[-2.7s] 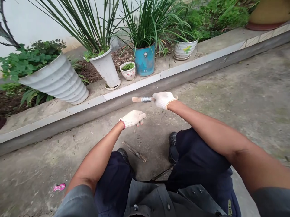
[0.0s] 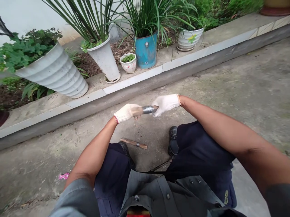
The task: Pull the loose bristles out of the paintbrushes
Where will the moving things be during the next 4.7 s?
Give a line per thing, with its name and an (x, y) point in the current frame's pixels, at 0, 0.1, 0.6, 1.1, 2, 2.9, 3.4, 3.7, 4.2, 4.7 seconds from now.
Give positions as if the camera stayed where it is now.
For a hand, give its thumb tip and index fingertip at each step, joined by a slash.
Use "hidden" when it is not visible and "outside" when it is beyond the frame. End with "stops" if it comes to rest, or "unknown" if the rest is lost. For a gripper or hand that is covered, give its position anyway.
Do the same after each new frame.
wooden stick with thick coil of silver wire: (151, 109) (149, 101) (152, 104) (150, 111) (151, 121) (150, 106) (152, 118) (150, 102) (150, 101) (152, 98)
left hand: (143, 109)/(142, 113) (142, 108)/(143, 112) (142, 112)/(142, 116) (142, 111)/(141, 115) (142, 116)/(138, 120) (144, 115)/(142, 119) (145, 117)/(141, 120) (144, 106)/(144, 112) (146, 114)/(145, 118) (148, 118)/(148, 122)
right hand: (156, 116)/(156, 114) (151, 109)/(154, 108) (160, 107)/(157, 106) (155, 117)/(157, 114) (160, 121)/(159, 120) (159, 110)/(156, 108) (163, 119)/(161, 118) (153, 110)/(155, 108) (156, 105)/(155, 103) (157, 101)/(157, 100)

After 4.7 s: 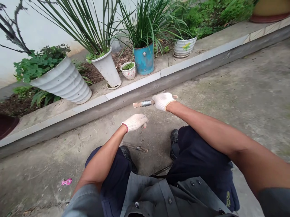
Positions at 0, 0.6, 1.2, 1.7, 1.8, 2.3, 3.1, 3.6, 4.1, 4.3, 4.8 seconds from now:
wooden stick with thick coil of silver wire: (151, 102) (151, 115) (150, 101) (151, 103) (151, 105) (149, 104) (150, 114) (152, 99) (154, 117) (153, 114) (153, 97)
thin wooden stick with a little wire: (135, 146) (135, 145) (136, 142) (137, 142) (137, 142) (137, 143) (136, 144) (135, 145) (136, 146) (136, 146) (138, 140)
left hand: (147, 120)/(147, 124) (140, 113)/(140, 117) (138, 102)/(140, 106) (133, 100)/(135, 105) (133, 102)/(135, 105) (141, 108)/(141, 112) (140, 114)/(138, 119) (146, 117)/(147, 121) (139, 118)/(137, 123) (143, 117)/(141, 121) (148, 117)/(150, 120)
right hand: (155, 105)/(156, 103) (159, 115)/(158, 115) (152, 109)/(156, 107) (150, 112)/(154, 112) (150, 114)/(156, 114) (151, 111)/(154, 111) (156, 113)/(155, 113) (156, 102)/(156, 101) (164, 117)/(161, 118) (158, 117)/(158, 117) (157, 99)/(157, 99)

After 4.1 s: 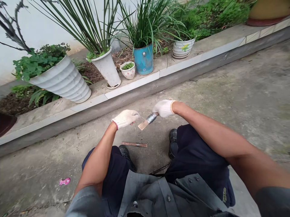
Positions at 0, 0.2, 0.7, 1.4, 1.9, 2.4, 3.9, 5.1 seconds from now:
wooden stick with thick coil of silver wire: (153, 116) (152, 113) (153, 97) (150, 112) (155, 101) (152, 114) (153, 100) (155, 104)
thin wooden stick with a little wire: (135, 144) (135, 144) (137, 139) (137, 139) (139, 146) (137, 148) stops
left hand: (138, 117)/(137, 122) (142, 115)/(141, 119) (147, 116)/(149, 119) (143, 113)/(141, 118) (148, 119)/(149, 122) (142, 115)/(140, 119) (147, 119)/(147, 122) (145, 117)/(146, 121)
right hand: (163, 116)/(160, 117) (157, 116)/(157, 116) (156, 98)/(156, 98) (155, 115)/(155, 114) (158, 104)/(159, 102) (157, 115)/(157, 116) (158, 103)/(157, 101) (159, 103)/(159, 104)

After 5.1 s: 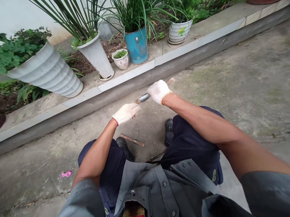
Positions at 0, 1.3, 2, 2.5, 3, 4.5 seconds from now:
wooden stick with thick coil of silver wire: (149, 95) (147, 108) (149, 95) (145, 105) (149, 91) (144, 105)
left hand: (139, 109)/(140, 113) (134, 105)/(133, 111) (140, 110)/(140, 115) (137, 107)/(136, 113) (139, 109)/(138, 114) (135, 107)/(134, 111)
right hand: (153, 94)/(153, 95) (155, 106)/(153, 107) (154, 96)/(153, 96) (148, 108)/(149, 108) (153, 92)/(153, 93) (150, 106)/(150, 107)

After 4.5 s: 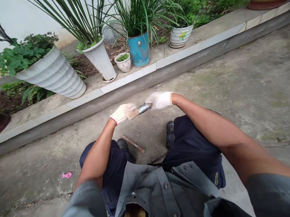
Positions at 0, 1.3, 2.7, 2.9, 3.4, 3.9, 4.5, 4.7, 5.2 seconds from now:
wooden stick with thick coil of silver wire: (146, 107) (146, 90) (150, 110) (148, 112) (146, 90) (148, 112) (146, 89) (147, 95) (147, 110)
thin wooden stick with a little wire: (134, 144) (134, 142) (135, 141) (134, 141) (135, 137) (134, 136) (134, 135) (135, 135) (134, 141)
left hand: (137, 109)/(136, 113) (142, 111)/(140, 117) (136, 109)/(133, 115) (136, 109)/(134, 115) (145, 113)/(143, 120) (137, 110)/(134, 115) (144, 115)/(141, 122) (141, 116)/(138, 122) (138, 112)/(135, 117)
right hand: (151, 108)/(151, 108) (151, 93)/(150, 93) (159, 108)/(157, 109) (156, 112)/(155, 113) (153, 93)/(151, 92) (156, 111)/(155, 112) (152, 93)/(152, 92) unknown

